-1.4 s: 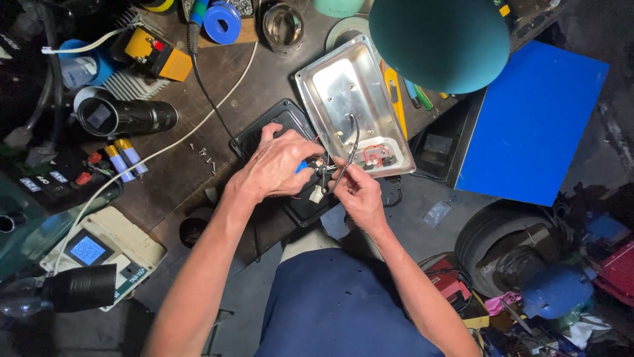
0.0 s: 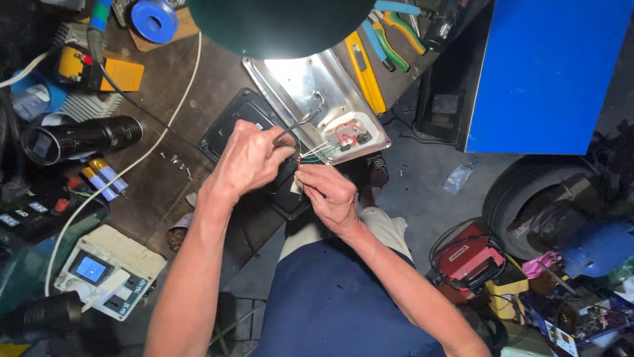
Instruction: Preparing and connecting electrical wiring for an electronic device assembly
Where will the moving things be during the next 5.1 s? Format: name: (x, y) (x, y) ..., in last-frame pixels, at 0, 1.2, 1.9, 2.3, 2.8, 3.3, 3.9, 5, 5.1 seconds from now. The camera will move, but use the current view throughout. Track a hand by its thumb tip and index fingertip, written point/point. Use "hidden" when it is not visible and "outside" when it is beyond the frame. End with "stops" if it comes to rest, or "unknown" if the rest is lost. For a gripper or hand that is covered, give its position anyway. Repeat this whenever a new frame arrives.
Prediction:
black sheathed cable: (300, 122) (287, 129) (291, 128) (294, 128) (320, 134) (319, 137) (322, 138) (323, 131) (323, 131)
left hand: (290, 150)/(287, 147) (281, 153)/(280, 150) (278, 151)/(281, 150) (281, 153)/(281, 149) (295, 208)/(295, 192) (314, 176)/(312, 160) (309, 174)/(308, 165) (309, 167)/(312, 168) (310, 173)/(315, 179)
right hand: (302, 180)/(294, 176) (303, 157)/(297, 144) (298, 155)/(293, 134) (302, 161)/(293, 153) (311, 156)/(311, 156) (310, 153)/(306, 154) (313, 164)/(303, 163) (322, 176)/(309, 157) (319, 177)/(306, 156)

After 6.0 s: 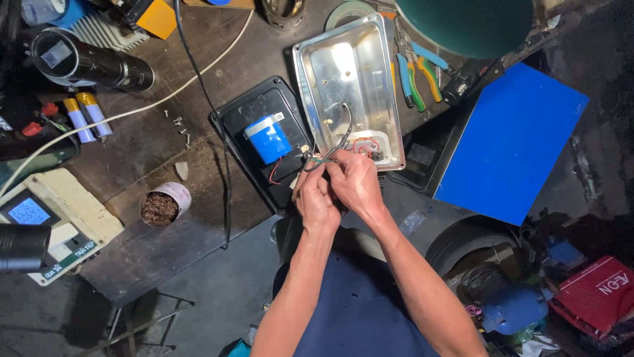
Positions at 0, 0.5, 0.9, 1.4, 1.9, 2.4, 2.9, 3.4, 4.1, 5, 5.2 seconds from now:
thin red circuit wire: hidden hidden (322, 183) (322, 181) (311, 184) (318, 185) (325, 185) (331, 185) (336, 180) stops
thin dark green wire: (313, 166) (305, 177) (303, 181) (305, 177) (303, 180) (299, 184) (294, 185) (299, 192) (301, 186) (313, 185) (311, 181)
left hand: (321, 163)/(319, 160) (302, 189)/(308, 197) (308, 199)/(313, 205) (312, 187)/(314, 183) (307, 191)/(308, 190) (285, 202)/(286, 198) (274, 202)/(278, 202) (284, 211)/(289, 210) (283, 209)/(283, 204) (271, 185)/(270, 182) (270, 183)/(275, 186)
right hand: (333, 164)/(327, 162) (332, 165)/(327, 163) (333, 186)/(343, 170) (326, 192)/(327, 185) (312, 205)/(306, 199) (321, 203)/(317, 196) (338, 200)/(335, 191) (336, 209)/(334, 202) (298, 199)/(298, 197) (308, 203)/(310, 201) (308, 198)/(308, 197)

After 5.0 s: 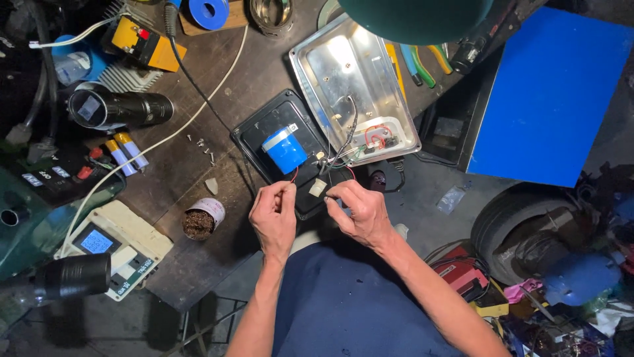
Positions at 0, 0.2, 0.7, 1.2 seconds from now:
left hand: (289, 187)/(288, 185) (287, 185)/(293, 187) (288, 150)/(293, 159) (299, 226)/(292, 214)
right hand: (326, 198)/(328, 197) (325, 194)/(325, 193) (319, 193)/(319, 196) (336, 211)/(339, 191)

